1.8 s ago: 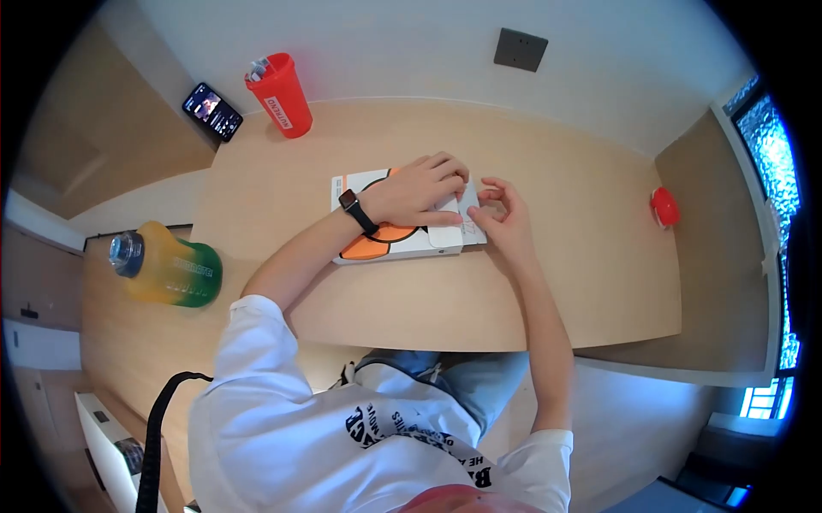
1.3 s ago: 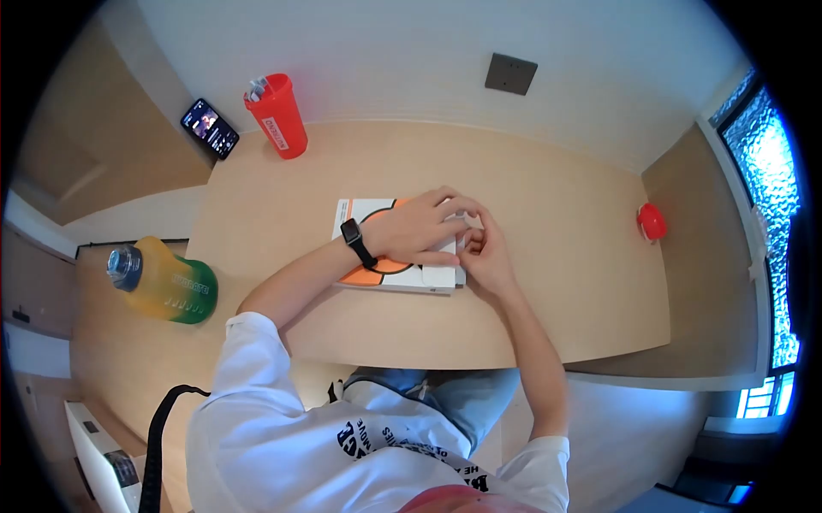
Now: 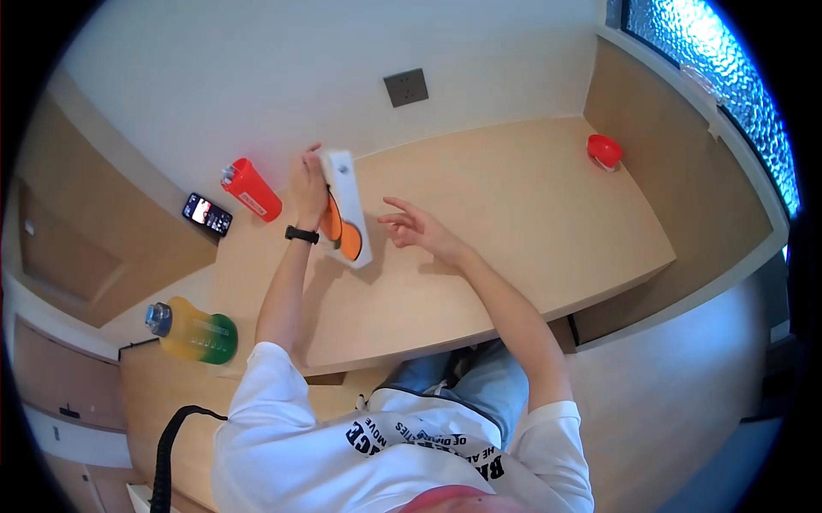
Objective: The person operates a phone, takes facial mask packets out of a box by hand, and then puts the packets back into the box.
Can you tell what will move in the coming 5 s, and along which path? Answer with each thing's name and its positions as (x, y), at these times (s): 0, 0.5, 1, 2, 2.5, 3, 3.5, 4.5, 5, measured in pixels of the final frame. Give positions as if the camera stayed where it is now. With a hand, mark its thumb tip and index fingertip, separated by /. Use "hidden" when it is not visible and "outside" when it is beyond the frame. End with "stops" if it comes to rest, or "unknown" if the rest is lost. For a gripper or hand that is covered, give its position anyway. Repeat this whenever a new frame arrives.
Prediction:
white mask box with orange print: (344, 209) (396, 163) (439, 86) (329, 224) (349, 227) (348, 219) (356, 229) (357, 229) (350, 234)
stack of facial mask packets: hidden hidden (408, 193) (388, 218) stops
orange-print facial mask packet: hidden hidden hidden hidden (438, 169) (425, 170) (428, 177) (432, 178) (386, 187)
left hand: (313, 153)/(317, 157) (341, 183)/(367, 173) (385, 197)/(402, 195) (294, 221)/(299, 189) (330, 195)/(335, 201) (329, 185)/(335, 195) (347, 192)/(349, 204) (344, 193)/(346, 201) (341, 196)/(351, 203)
right hand: (395, 231)/(387, 201) (429, 162)/(444, 145) (494, 39)/(508, 24) (413, 239)/(416, 206) (438, 165)/(453, 145) (421, 181)/(422, 175) (419, 187)/(421, 188) (422, 187)/(425, 182) (373, 237)/(378, 212)

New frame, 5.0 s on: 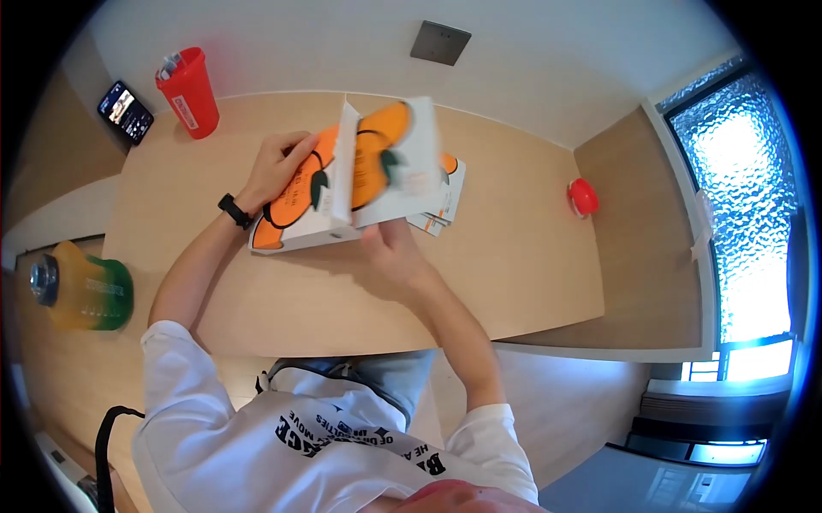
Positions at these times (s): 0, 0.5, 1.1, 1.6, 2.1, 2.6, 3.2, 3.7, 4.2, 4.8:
white mask box with orange print: (306, 192) (307, 203) (271, 167) (314, 185) (318, 185) (330, 192) (319, 199) (322, 205) (320, 206) (317, 190)
orange-print facial mask packet: (389, 160) (344, 199) hidden hidden hidden hidden hidden hidden hidden hidden
orange-print facial mask packet: hidden (418, 171) (405, 171) (411, 195) (476, 147) (457, 156) (388, 176) hidden hidden hidden
orange-print facial mask packet: hidden hidden hidden hidden (409, 172) (409, 172) (409, 172) (417, 174) (433, 181) (424, 159)
left hand: (312, 140)/(317, 151) (318, 155)/(325, 168) (289, 134)/(304, 135) (305, 141)/(319, 154) (311, 139)/(319, 157) (325, 143)/(317, 158) (323, 145)/(321, 162) (326, 159)/(306, 170) (326, 163)/(309, 172) (309, 143)/(301, 155)
right hand: (355, 222)/(362, 184) (335, 269)/(341, 241) (415, 187)/(437, 159) (436, 189)/(459, 164) (498, 171)/(490, 151) (471, 181)/(480, 158) (467, 195)/(473, 157) (413, 189)/(440, 158) (440, 189)/(464, 164) (431, 172)/(431, 164)

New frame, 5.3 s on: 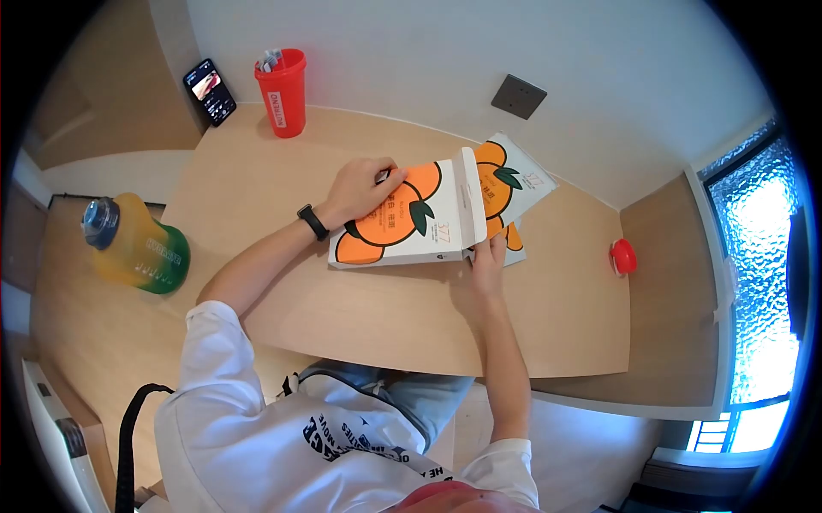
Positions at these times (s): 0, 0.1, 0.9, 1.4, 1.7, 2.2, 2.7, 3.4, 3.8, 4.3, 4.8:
orange-print facial mask packet: (506, 183) (511, 186) (522, 210) (494, 227) (469, 226) hidden hidden hidden hidden hidden hidden
orange-print facial mask packet: hidden hidden hidden hidden (505, 211) (494, 232) (520, 213) (508, 214) (492, 215) hidden hidden
left hand: (403, 172)/(394, 174) (405, 172)/(395, 176) (414, 189)/(414, 185) (412, 182)/(412, 186) (409, 176)/(409, 185) (413, 176)/(407, 185) (401, 167)/(390, 174) (406, 171)/(397, 178) (403, 164)/(393, 174) (400, 166)/(387, 178) (404, 172)/(392, 182)
right hand: (475, 223)/(469, 219) (476, 229)/(470, 228) (442, 266)/(470, 220) (535, 254)/(545, 207) (480, 234)/(486, 214) (505, 240)/(532, 219) (527, 222)/(529, 208) (498, 232)/(499, 221) (447, 249)/(446, 236) (447, 242)/(455, 230) (477, 240)/(499, 212)

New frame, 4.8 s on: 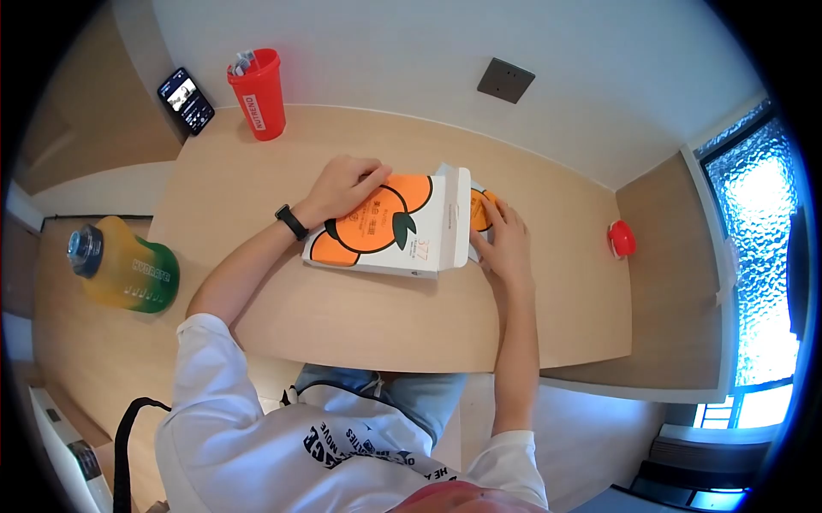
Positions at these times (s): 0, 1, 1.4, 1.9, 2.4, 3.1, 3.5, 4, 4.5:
orange-print facial mask packet: (479, 212) (486, 222) (485, 221) (509, 192) (495, 194) (484, 209) hidden hidden hidden
orange-print facial mask packet: hidden hidden hidden (490, 256) (490, 256) (490, 256) (490, 256) (490, 229) (533, 206)
left hand: (386, 169)/(375, 179) (387, 168)/(374, 180) (386, 168)/(375, 179) (371, 152)/(363, 164) (381, 166)/(368, 176) stops
right hand: (468, 232)/(489, 202) (494, 228)/(520, 199) (497, 223)/(521, 191) (520, 214)/(521, 196) (475, 215)/(479, 206) (488, 214)/(482, 206) (479, 218)/(476, 200) (465, 240)/(498, 201) (537, 209)/(533, 199)

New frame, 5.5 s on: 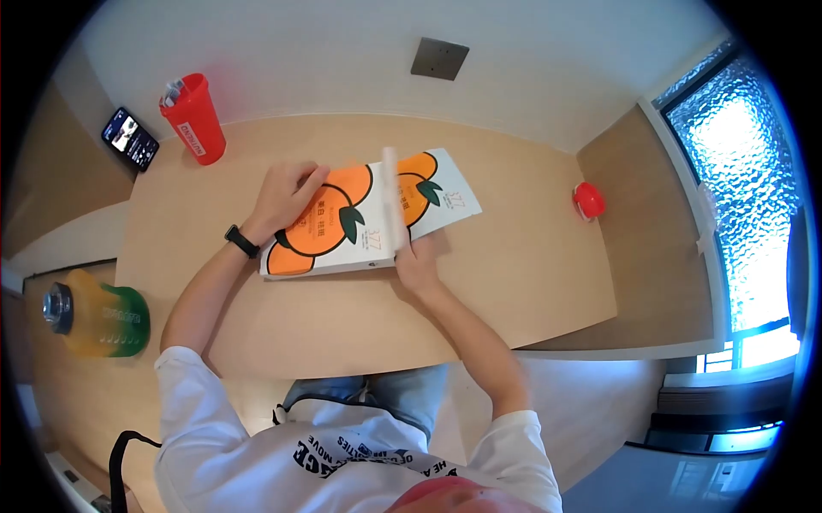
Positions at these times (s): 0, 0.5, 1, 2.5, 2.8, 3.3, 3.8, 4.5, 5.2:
white mask box with orange print: (329, 221) (328, 219) (330, 220) (338, 225) (336, 223) (341, 205) (461, 124) (279, 140) (305, 165)
stack of facial mask packets: hidden hidden hidden hidden hidden hidden (508, 235) (480, 226) (407, 185)
orange-print facial mask packet: (430, 192) (412, 190) hidden hidden hidden hidden hidden hidden hidden
orange-print facial mask packet: hidden hidden hidden hidden hidden hidden hidden (465, 194) (420, 178)
left hand: (325, 169)/(314, 181) (320, 167)/(313, 181) (322, 168)/(312, 180) (335, 177)/(325, 182) (327, 170)/(323, 175) (256, 202)/(280, 194) (432, 49)/(391, 11) (231, 162)/(249, 158) (245, 167)/(261, 165)
right hand: (396, 220)/(394, 205) (442, 191)/(440, 191) (400, 220)/(391, 207) (380, 222)/(374, 206) (377, 227)/(368, 208) (399, 216)/(382, 200) (474, 195)/(448, 181) (497, 203)/(495, 209) (465, 183)/(455, 183)

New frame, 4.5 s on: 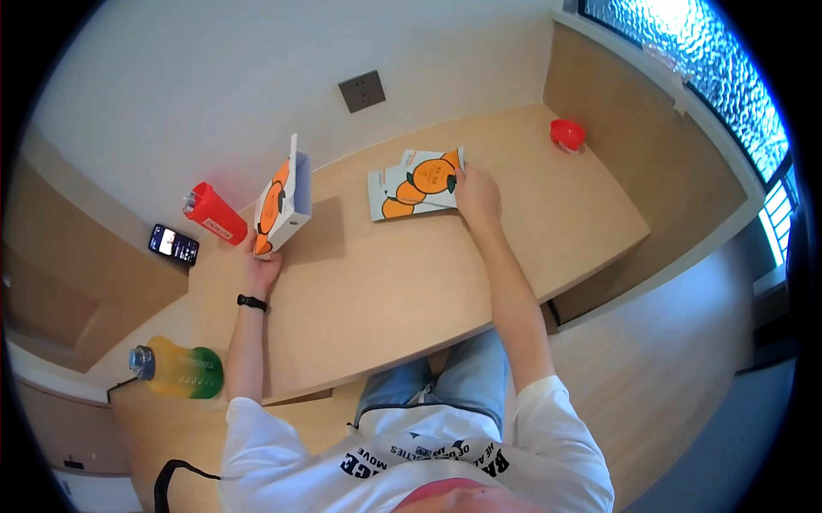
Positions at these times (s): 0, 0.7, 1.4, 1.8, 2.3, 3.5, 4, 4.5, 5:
white mask box with orange print: (280, 203) (310, 213) (325, 226) (333, 222) (327, 223) (308, 209) (327, 237) stops
stack of facial mask packets: (416, 185) (346, 182) stops
orange-print facial mask packet: (430, 177) (391, 182) (372, 224) hidden hidden hidden hidden hidden hidden
orange-print facial mask packet: hidden hidden (361, 182) (361, 182) (402, 180) (380, 177) (366, 221) stops
left hand: (251, 231)/(264, 224) (263, 231)/(275, 226) (274, 231)/(282, 216) (281, 238)/(288, 222) (271, 231)/(282, 220) (258, 231)/(270, 221) (214, 238)/(205, 236) (194, 257)/(167, 252) (188, 260)/(164, 270)
right hand: (458, 170)/(464, 177) (423, 168)/(418, 173) (361, 229)/(357, 221) (370, 204)/(365, 196) (423, 194)/(436, 161) (404, 182)/(402, 184) (367, 227)/(369, 226) (363, 229)/(367, 234) (373, 228)/(368, 232)

